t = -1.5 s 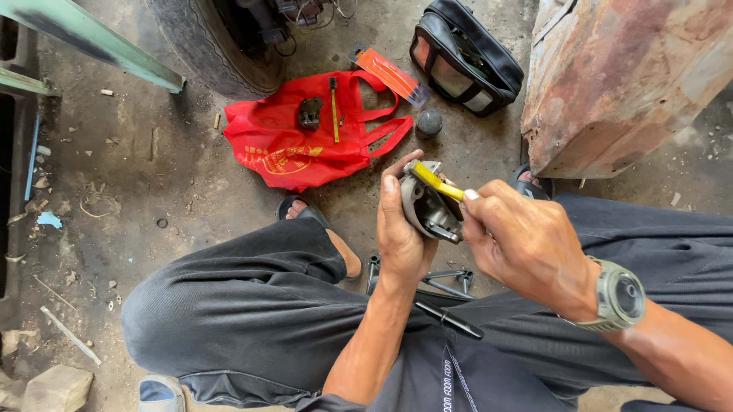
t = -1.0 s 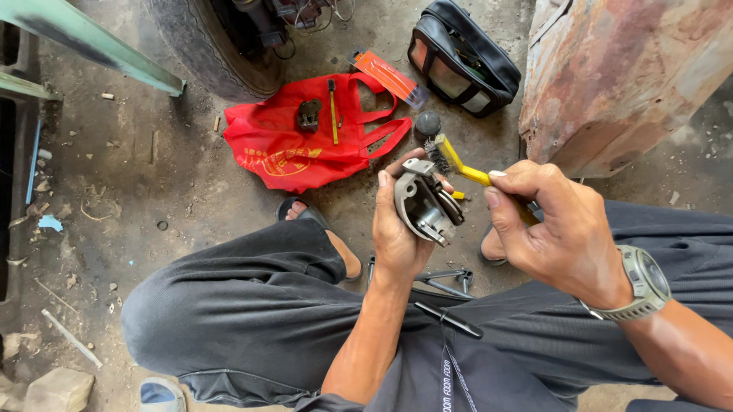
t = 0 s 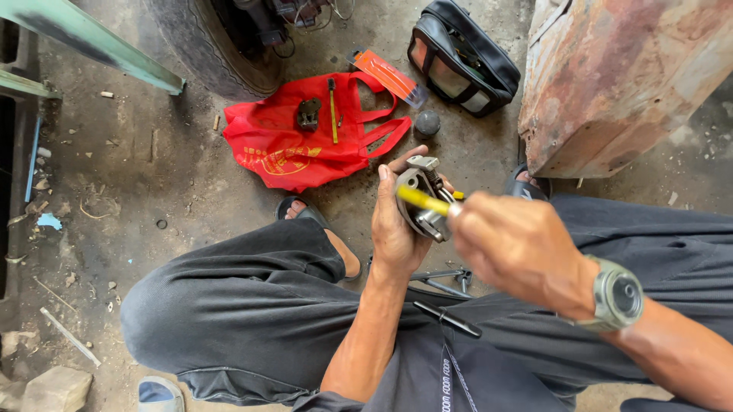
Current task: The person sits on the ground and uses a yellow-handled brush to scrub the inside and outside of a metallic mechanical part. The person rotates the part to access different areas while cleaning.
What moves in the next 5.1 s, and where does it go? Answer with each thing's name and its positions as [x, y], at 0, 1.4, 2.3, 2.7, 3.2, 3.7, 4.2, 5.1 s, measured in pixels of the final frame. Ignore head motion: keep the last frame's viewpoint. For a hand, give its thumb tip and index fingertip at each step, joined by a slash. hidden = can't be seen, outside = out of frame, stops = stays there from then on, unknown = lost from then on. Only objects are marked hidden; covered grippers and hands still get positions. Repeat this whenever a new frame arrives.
gray metal mechanical part: [424, 200] [431, 206] [442, 211] [437, 208] [438, 212] [437, 212] [439, 216] [448, 222]
yellow-handled wire brush: [442, 208] [468, 196] [512, 152] [522, 150] [499, 164] [492, 171] [481, 182] [494, 172]
left hand: [381, 169]/[424, 150] [394, 192]/[428, 161] [417, 180]/[452, 171] [415, 180]/[449, 167] [416, 181]/[451, 170] [418, 181]/[452, 170] [419, 182]/[454, 174] [430, 188]/[466, 178]
right hand: [461, 219]/[462, 219] [486, 220]/[479, 211] [479, 166]/[511, 158] [473, 167]/[514, 162] [461, 177]/[503, 172] [458, 181]/[498, 176] [453, 187]/[491, 185] [461, 184]/[501, 182]

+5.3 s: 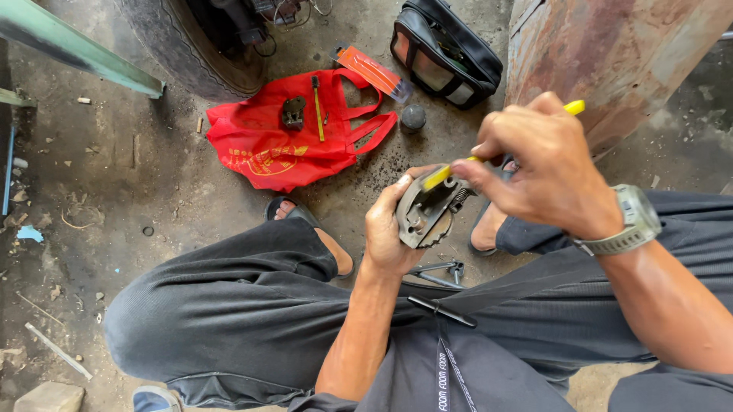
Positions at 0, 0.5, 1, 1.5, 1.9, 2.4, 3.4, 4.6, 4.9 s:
yellow-handled wire brush: [487, 152] [492, 150] [470, 167] [467, 158] [450, 166] [461, 166] [469, 176] [465, 161] [494, 148]
left hand: [406, 178]/[442, 169] [405, 176]/[439, 164] [404, 176]/[439, 165] [398, 172]/[427, 162] [409, 182]/[430, 186] [409, 179]/[441, 173] [415, 178]/[450, 170] [410, 174]/[437, 169] [396, 172]/[430, 162]
right hand: [453, 167]/[492, 163] [452, 165]/[491, 161] [440, 176]/[479, 173] [429, 222]/[455, 148] [414, 219]/[431, 171] [430, 208]/[434, 169] [449, 183]/[482, 178] [438, 182]/[441, 160] [467, 162]/[484, 148]

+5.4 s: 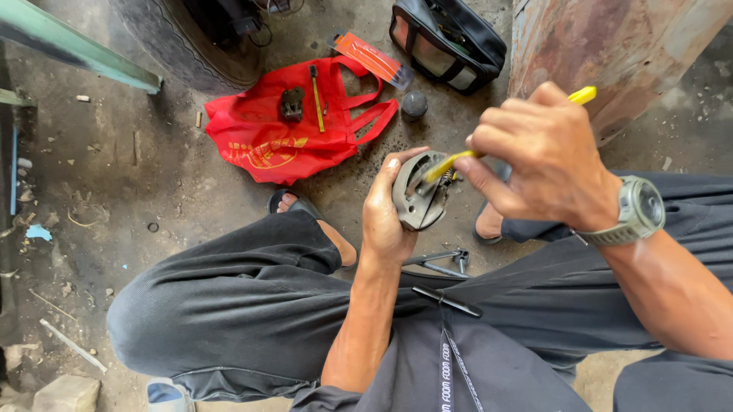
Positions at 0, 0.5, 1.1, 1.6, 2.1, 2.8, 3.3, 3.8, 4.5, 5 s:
yellow-handled wire brush: [487, 147] [489, 149] [483, 159] [481, 154] [520, 122] [476, 157] [457, 158] [519, 117] [511, 155] [503, 159]
left hand: [397, 162]/[427, 151] [398, 164]/[427, 155] [395, 164]/[426, 152] [392, 165]/[422, 153] [393, 166]/[424, 153] [391, 165]/[416, 155] [397, 165]/[424, 150] [390, 162]/[425, 147] [392, 174]/[411, 152] [394, 166]/[412, 152]
right hand: [446, 167]/[481, 165] [449, 165]/[481, 164] [450, 168]/[484, 168] [450, 167]/[483, 168] [474, 135]/[512, 146] [452, 177]/[446, 156] [417, 191]/[443, 166] [499, 122]/[500, 100] [490, 170]/[506, 160] [484, 170]/[507, 170]

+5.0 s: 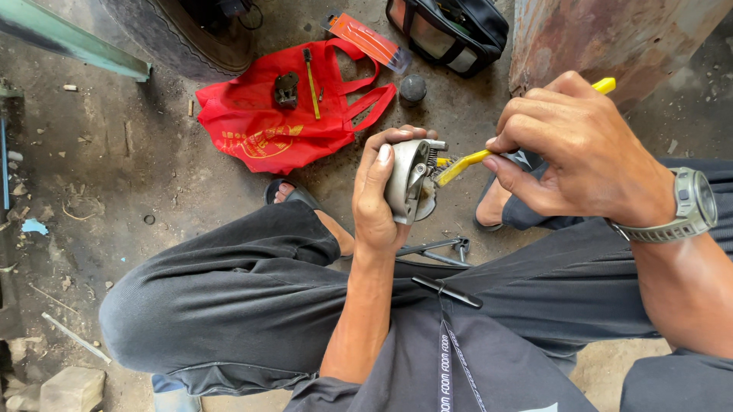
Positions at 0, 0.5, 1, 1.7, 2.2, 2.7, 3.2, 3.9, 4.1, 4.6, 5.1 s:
gray metal mechanical part: [411, 181] [408, 176] [374, 160] [381, 154] [375, 154] [374, 156] [380, 158] [369, 157] stops
yellow-handled wire brush: [504, 144] [486, 158] [470, 174] [427, 169] [425, 185] [425, 187] [424, 177] [425, 193] [423, 185] [419, 183] [461, 160]
left hand: [388, 153]/[408, 138] [396, 162]/[407, 142] [371, 157]/[346, 114] [366, 153]/[352, 135] [366, 154]/[351, 134] [364, 152]/[351, 134] [366, 157]/[353, 135] [357, 160]/[346, 136] [360, 161]/[349, 135] [354, 162]/[342, 137] [338, 155]/[347, 128]
right hand: [484, 156]/[508, 156] [469, 167]/[493, 173] [461, 178]/[462, 165] [431, 183]/[446, 199] [430, 195]/[440, 202] [424, 197]/[435, 202] [427, 191]/[442, 198] [430, 206]/[439, 211] [427, 201]/[439, 205] [423, 202]/[435, 205] [468, 173]/[482, 170]

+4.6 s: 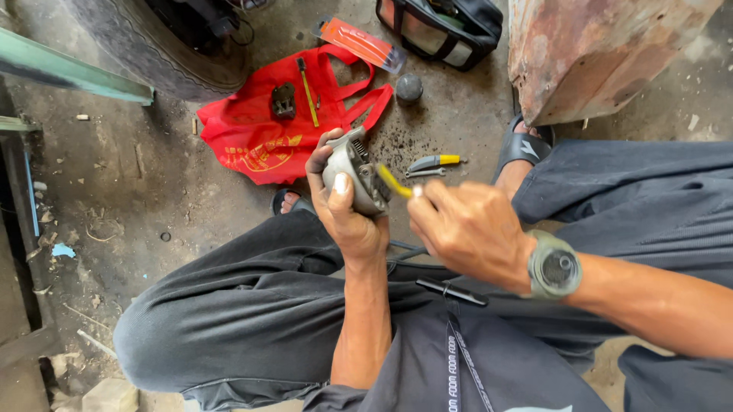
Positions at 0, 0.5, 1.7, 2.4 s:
gray metal mechanical part: [355, 173] [358, 174] [392, 174] [416, 191]
yellow-handled wire brush: [409, 193] [446, 170] [478, 164] [476, 149]
left hand: [340, 178]/[328, 153] [323, 172]/[331, 144] [353, 154]/[383, 140] [373, 150]/[426, 148]
right hand: [414, 212]/[427, 215] [454, 182]/[468, 179] [451, 190]/[446, 188] [444, 165]/[454, 161]

